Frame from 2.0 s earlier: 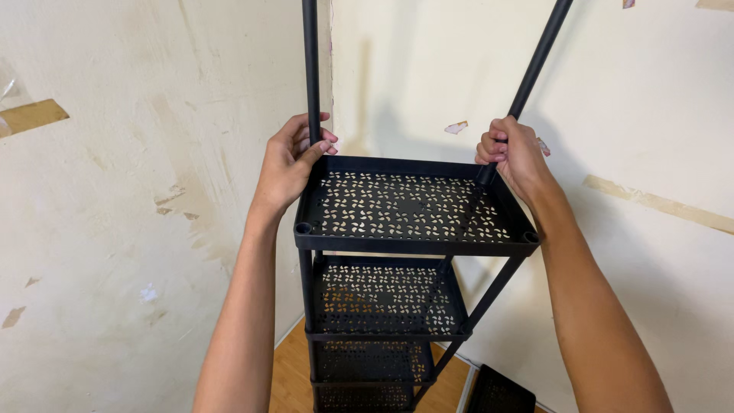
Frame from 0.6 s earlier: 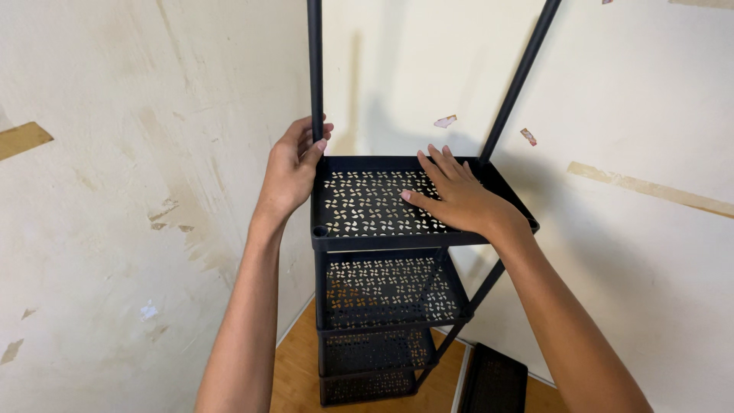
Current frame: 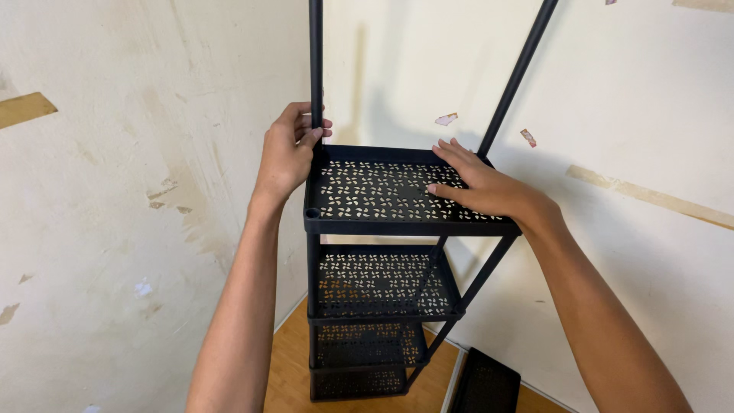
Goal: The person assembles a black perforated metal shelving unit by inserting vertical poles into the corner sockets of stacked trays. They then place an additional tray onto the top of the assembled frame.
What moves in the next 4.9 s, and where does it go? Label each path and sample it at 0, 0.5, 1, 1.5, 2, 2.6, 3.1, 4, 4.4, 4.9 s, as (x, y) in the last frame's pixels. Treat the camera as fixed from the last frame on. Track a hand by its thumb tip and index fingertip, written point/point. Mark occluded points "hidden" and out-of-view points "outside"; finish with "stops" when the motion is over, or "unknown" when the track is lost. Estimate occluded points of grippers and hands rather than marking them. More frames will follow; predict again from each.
left hand: (317, 129)/(319, 107) (324, 132)/(323, 112) (324, 136)/(315, 117) (320, 145)/(320, 121) (315, 127)/(313, 111) (321, 124)/(317, 106) (320, 127)/(310, 109) (320, 116)/(310, 96) (319, 112)/(312, 100) (318, 122)/(313, 101)
right hand: (432, 191)/(439, 151) (433, 197)/(444, 150) (432, 198)/(445, 155) (463, 168)/(480, 145) (454, 146)/(464, 136) (442, 166)/(456, 139) (433, 170)/(441, 132) (432, 171)/(437, 140) stops

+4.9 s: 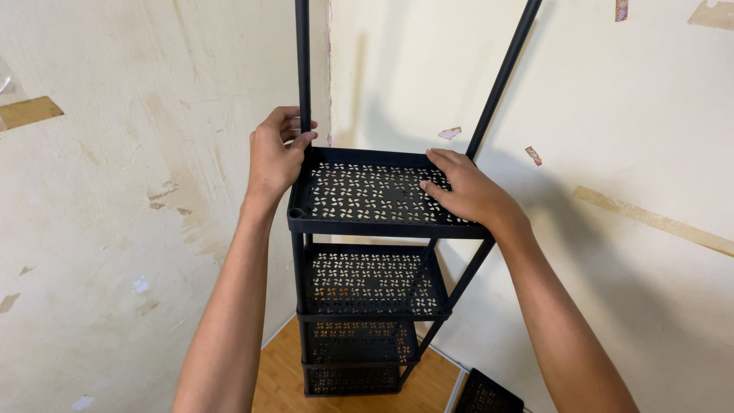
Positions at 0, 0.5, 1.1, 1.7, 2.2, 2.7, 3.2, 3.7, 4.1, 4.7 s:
right hand: (424, 183)/(429, 152) (423, 182)/(429, 150) (409, 199)/(434, 155) stops

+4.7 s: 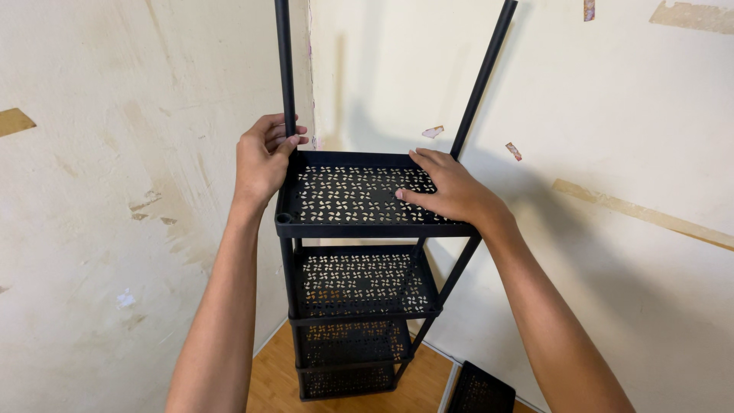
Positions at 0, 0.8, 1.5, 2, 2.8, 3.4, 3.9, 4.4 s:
black pole: (286, 62) (280, 72) (284, 67) (282, 65) (279, 64) (375, 62) (458, 97) (546, 134)
left hand: (293, 139)/(294, 118) (293, 140)/(289, 126) (290, 133)/(292, 114) (288, 130)/(288, 115) (297, 125)/(279, 110) (371, 141)/(361, 125) (443, 174)/(439, 135) (512, 227)/(509, 188)
right hand: (398, 197)/(416, 153) (399, 197)/(415, 152) (401, 199)/(417, 155) (448, 138)/(456, 129) (443, 143)/(450, 130) (448, 156)/(451, 126) (464, 174)/(462, 136) (526, 201)/(517, 171)

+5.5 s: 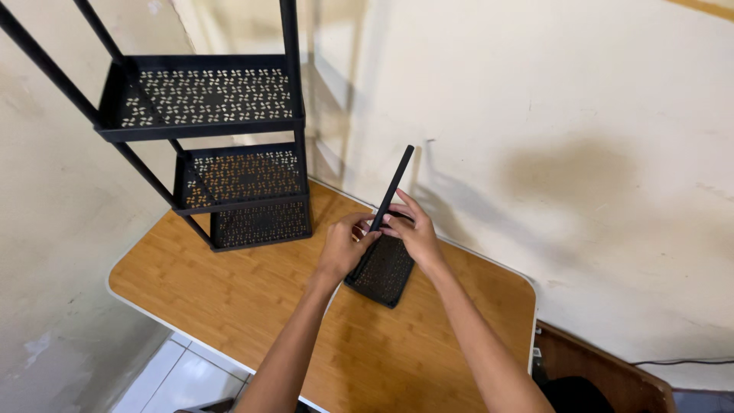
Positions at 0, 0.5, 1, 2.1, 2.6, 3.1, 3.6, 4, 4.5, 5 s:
black perforated shelving unit: (218, 120) (218, 120) (218, 120) (218, 120) (218, 120) (218, 120) (218, 120) (215, 153) (224, 161) (228, 165)
black pole: (389, 197) (389, 232) (379, 238) hidden hidden hidden hidden hidden hidden hidden
left hand: (378, 233)/(373, 215) (359, 258)/(360, 245) (358, 267)/(362, 251) (331, 220)/(329, 210) (284, 172)/(283, 169) (178, 11)/(182, 10) outside (181, 15)/outside outside (93, 40)/outside
right hand: (388, 218)/(397, 190) (382, 248)/(396, 229) (375, 254)/(386, 237) (361, 211)/(359, 202) (327, 171)/(325, 152) (329, 29)/(326, 12) outside outside outside outside/(258, 14)

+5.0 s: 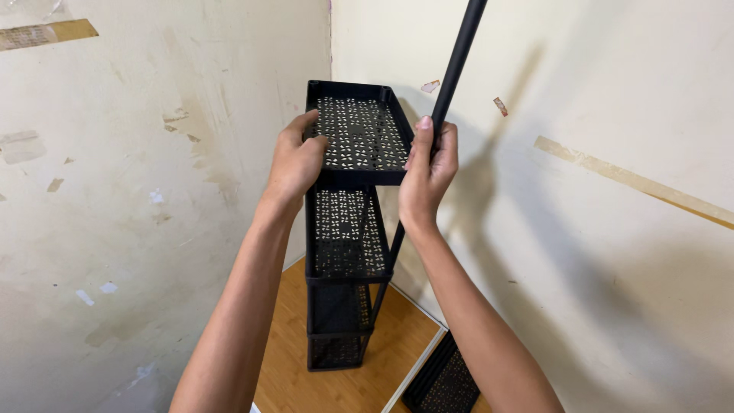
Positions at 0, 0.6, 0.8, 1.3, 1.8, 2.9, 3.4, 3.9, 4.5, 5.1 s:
black pole: (458, 63) (426, 69) (435, 63) (421, 51) (425, 51) (436, 47) (431, 54) (437, 52) (438, 58) (447, 49)
left hand: (322, 139)/(314, 112) (356, 144)/(340, 163) (364, 147)/(350, 165) (360, 158)/(344, 169) (358, 156)/(345, 168) (357, 154)/(340, 174) (356, 155)/(340, 171) (354, 161)/(346, 168) (352, 158)/(346, 159) (357, 151)/(345, 161)
right hand: (426, 124)/(414, 139) (394, 138)/(387, 134) (415, 122)/(411, 107) (437, 88)/(423, 130) (409, 130)/(415, 120) (403, 149)/(415, 139) (404, 152)/(418, 130) (407, 156)/(410, 141) (400, 149)/(419, 139) (399, 151)/(416, 142)

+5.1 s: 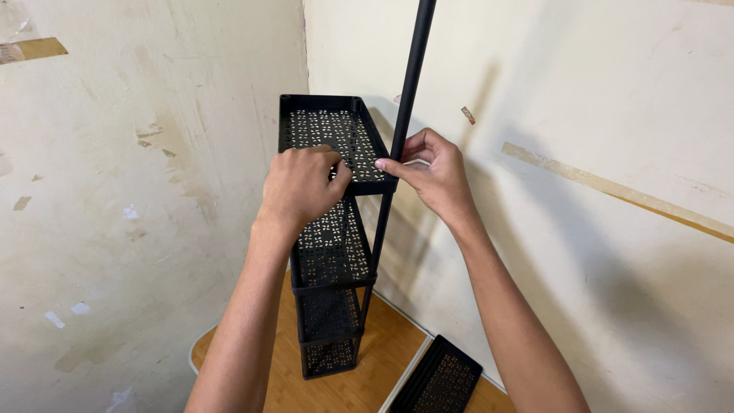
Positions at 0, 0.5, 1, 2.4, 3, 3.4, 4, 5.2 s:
black pole: (413, 69) (419, 67) (410, 66) (407, 79) (406, 78) (407, 79) (410, 81) (300, 68)
left hand: (342, 164)/(331, 174) (345, 169)/(336, 178) (337, 171)/(331, 177) (297, 160)/(297, 179) (295, 158)/(294, 179) (294, 158)/(292, 182) (297, 159)/(293, 182) (250, 134)/(259, 126)
right hand: (382, 163)/(398, 154) (393, 164)/(392, 150) (390, 158)/(391, 145) (384, 163)/(392, 150) (380, 165)/(399, 157) (383, 163)/(391, 157) (387, 169)/(391, 163) (383, 163)/(375, 152)

